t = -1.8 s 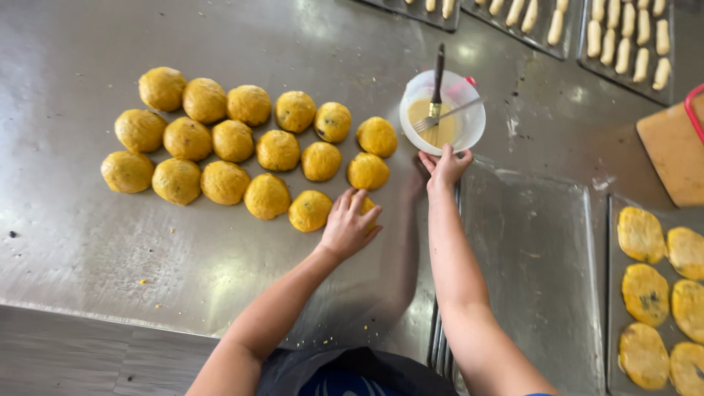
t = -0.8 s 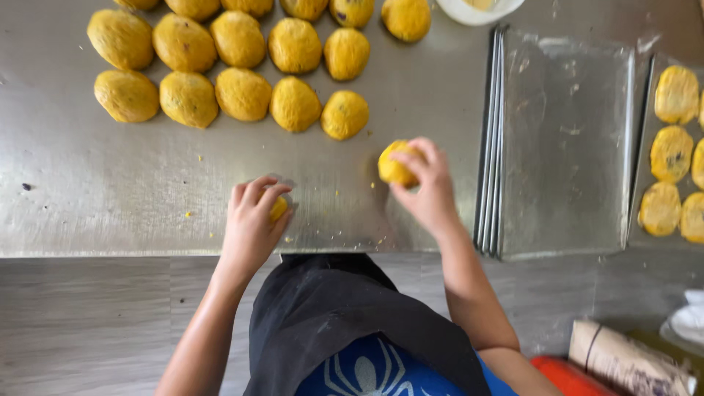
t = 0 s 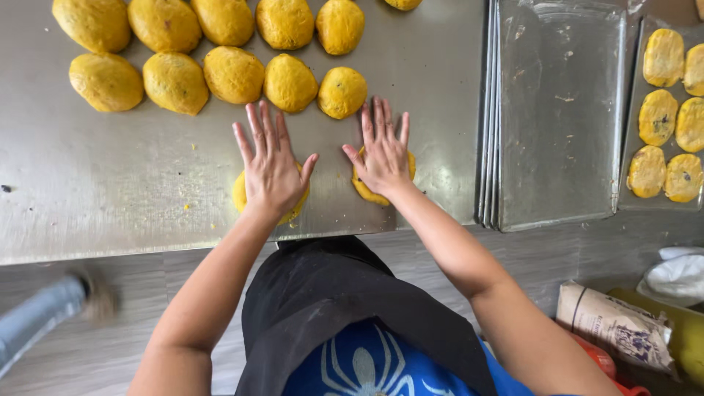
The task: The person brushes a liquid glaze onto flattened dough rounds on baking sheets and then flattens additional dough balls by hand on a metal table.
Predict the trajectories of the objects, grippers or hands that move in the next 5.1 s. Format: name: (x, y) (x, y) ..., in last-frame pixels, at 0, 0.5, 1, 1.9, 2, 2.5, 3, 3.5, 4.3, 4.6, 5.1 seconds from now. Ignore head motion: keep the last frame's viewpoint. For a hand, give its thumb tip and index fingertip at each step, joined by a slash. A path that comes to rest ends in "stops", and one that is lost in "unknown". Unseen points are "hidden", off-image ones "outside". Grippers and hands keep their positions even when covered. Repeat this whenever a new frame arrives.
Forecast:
yellow dough piece: (269, 190) (275, 176) (283, 167) (285, 182) stops
yellow dough piece: (383, 173) (381, 159) (384, 146) (379, 161) (378, 149) (382, 164) (387, 155) (381, 158) (392, 151) (394, 138) (385, 167)
left hand: (316, 154)/(274, 112) (311, 119)/(266, 87) (325, 142)/(291, 103) (352, 168)/(332, 125) (351, 160)/(330, 117) (351, 162)/(328, 121) (353, 164)/(330, 123) (366, 170)/(345, 130) (371, 166)/(350, 128) (369, 161)/(346, 124) (378, 161)/(361, 125)
right hand: (345, 142)/(369, 101) (347, 104)/(384, 74) (347, 126)/(377, 89) (375, 114)/(408, 77) (373, 119)/(398, 84) (348, 108)/(385, 78) (336, 137)/(371, 97) (372, 152)/(402, 114) (374, 97)/(403, 59) (350, 114)/(376, 73) (381, 157)/(409, 116)

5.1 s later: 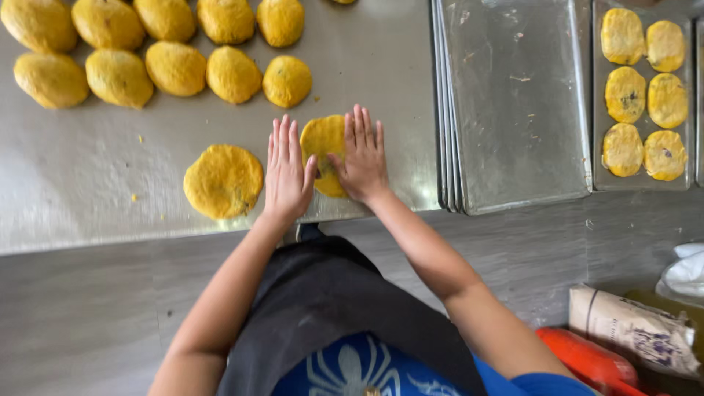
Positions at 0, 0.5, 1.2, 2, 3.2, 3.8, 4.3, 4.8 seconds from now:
yellow dough piece: (223, 181) (223, 181) (223, 181) (223, 181) (223, 181) (223, 181) (220, 153) (216, 161)
yellow dough piece: (333, 155) (324, 151) (353, 118) outside outside outside (451, 10) (451, 10)
left hand: (316, 147)/(294, 110) (331, 134)/(308, 112) (357, 106)/(363, 64) outside outside (277, 76)/(241, 37) (201, 150)/(176, 127) (219, 162)/(203, 135)
right hand: (325, 145)/(351, 103) (357, 141)/(361, 112) (366, 144)/(357, 115) outside outside outside (245, 139)/(242, 108) (238, 167)/(241, 148)

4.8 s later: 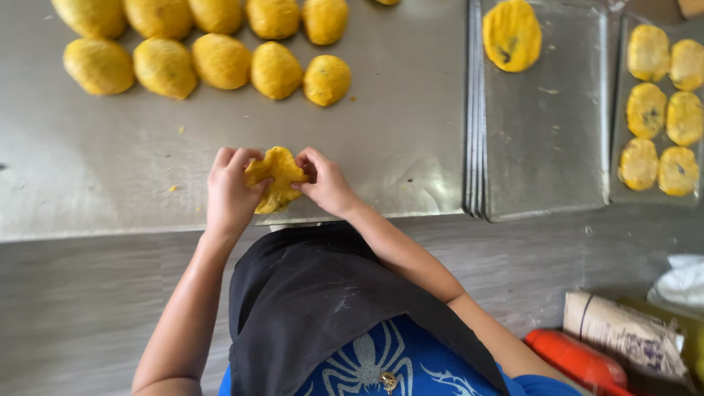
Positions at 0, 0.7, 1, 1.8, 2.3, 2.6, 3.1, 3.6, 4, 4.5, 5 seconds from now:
yellow dough piece: (275, 179) (407, 138) (409, 135) (412, 138) (407, 144) (404, 142) (417, 139) (411, 131) (409, 129) (405, 149) (383, 147)
left hand: (273, 179)/(261, 153) (364, 144)/(361, 119) (363, 149)/(362, 128) (406, 143)/(396, 107) (418, 149)/(410, 113) (379, 144)/(358, 105) (361, 144)/(335, 107) (371, 137)/(355, 95) (387, 139)/(372, 97) (382, 124)/(366, 88) (366, 134)/(344, 122)
right hand: (288, 184)/(293, 165) (356, 116)/(379, 78) (380, 85)/(401, 50) (410, 104)/(432, 76) (405, 119)/(427, 92) (368, 138)/(390, 102) (366, 135)/(387, 95) (369, 79)/(396, 53) (399, 69)/(425, 35) (369, 131)/(394, 90) (400, 148)/(403, 124)

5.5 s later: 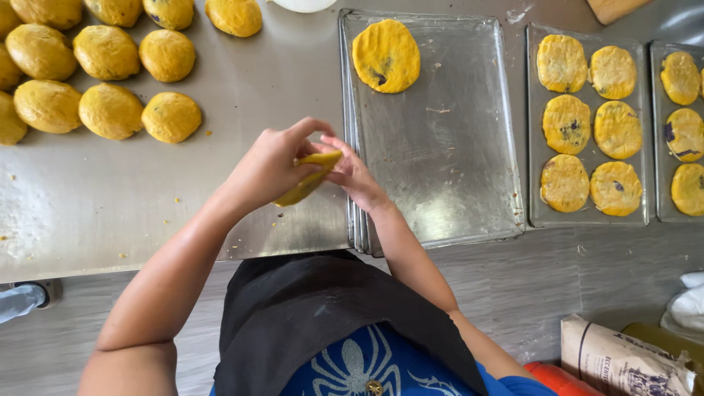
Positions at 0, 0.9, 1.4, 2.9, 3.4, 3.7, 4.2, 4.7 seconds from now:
yellow dough piece: (307, 177) (480, 34) (477, 42) (441, 38) stops
yellow dough piece: (172, 117) (172, 117) (172, 117) (140, 120) (171, 114) (204, 149) (223, 142) (235, 164)
yellow dough piece: (233, 14) (233, 14) (233, 14) (233, 14) (246, 44) (298, 140) (306, 138) (317, 155)
left hand: (324, 163)/(326, 131) (447, 28)/(460, 3) (472, 52)/(474, 17) (222, 150)/(211, 115) (242, 136)/(235, 116) (264, 173)/(261, 152) (287, 144)/(268, 108) (287, 138)/(268, 104)
right hand: (326, 175)/(323, 138) (488, 36)/(498, 13) (464, 48)/(481, 23) (253, 68)/(241, 32) (281, 65)/(285, 43) (303, 157)/(332, 136) (302, 136)/(314, 97) (296, 124)/(314, 91)

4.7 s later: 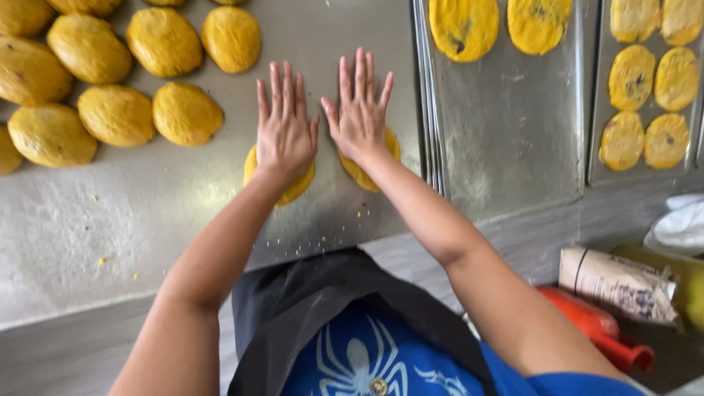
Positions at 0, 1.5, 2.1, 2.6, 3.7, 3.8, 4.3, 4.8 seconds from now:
yellow dough piece: (370, 157) (369, 150) (366, 152) (365, 152) (359, 157) (368, 149) (372, 172) (374, 179)
left hand: (316, 123)/(294, 83) (314, 147)/(294, 104) (300, 121)/(277, 79) (310, 109)/(287, 66) (295, 121)/(258, 76) (299, 131)/(264, 86) (328, 157)/(304, 113) (378, 200)/(365, 157)
right hand: (323, 105)/(344, 66) (336, 140)/(356, 98) (348, 125)/(369, 84) (347, 105)/(373, 65) (297, 144)/(318, 101) (297, 144)/(317, 103) (345, 167)/(368, 123) (366, 175)/(387, 133)

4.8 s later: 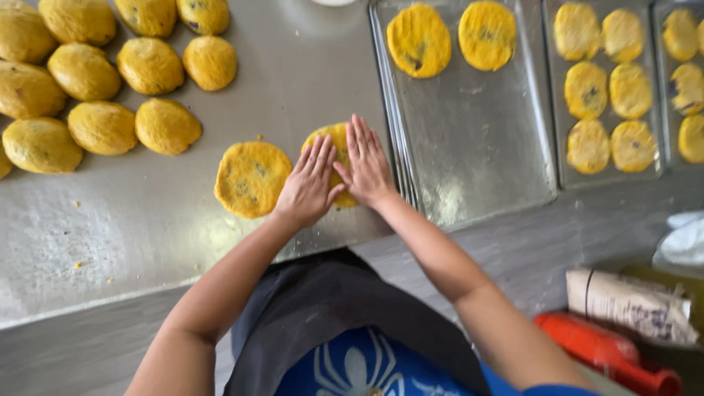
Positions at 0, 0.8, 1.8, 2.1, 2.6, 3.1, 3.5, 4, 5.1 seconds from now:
yellow dough piece: (253, 179) (253, 179) (253, 179) (253, 179) (253, 179) (253, 179) (253, 179) (253, 179) (270, 174)
yellow dough piece: (338, 164) (348, 163) (330, 144) (459, 53) (499, 55) (510, 45) (508, 49) (474, 74) (469, 95)
left hand: (342, 183)/(328, 144) (393, 174)/(377, 136) (318, 145)/(313, 127) (395, 74)/(413, 59) (461, 77)/(458, 50) (488, 77)/(487, 45) (488, 73)/(485, 40) (311, 102)/(281, 59) (324, 181)/(305, 137)
right hand: (332, 162)/(348, 122) (427, 157)/(408, 140) (340, 153)/(345, 136) (457, 90)/(445, 69) (494, 76)/(494, 66) (481, 68)/(494, 44) (478, 65)/(492, 42) (452, 59)/(473, 39) (338, 182)/(349, 151)

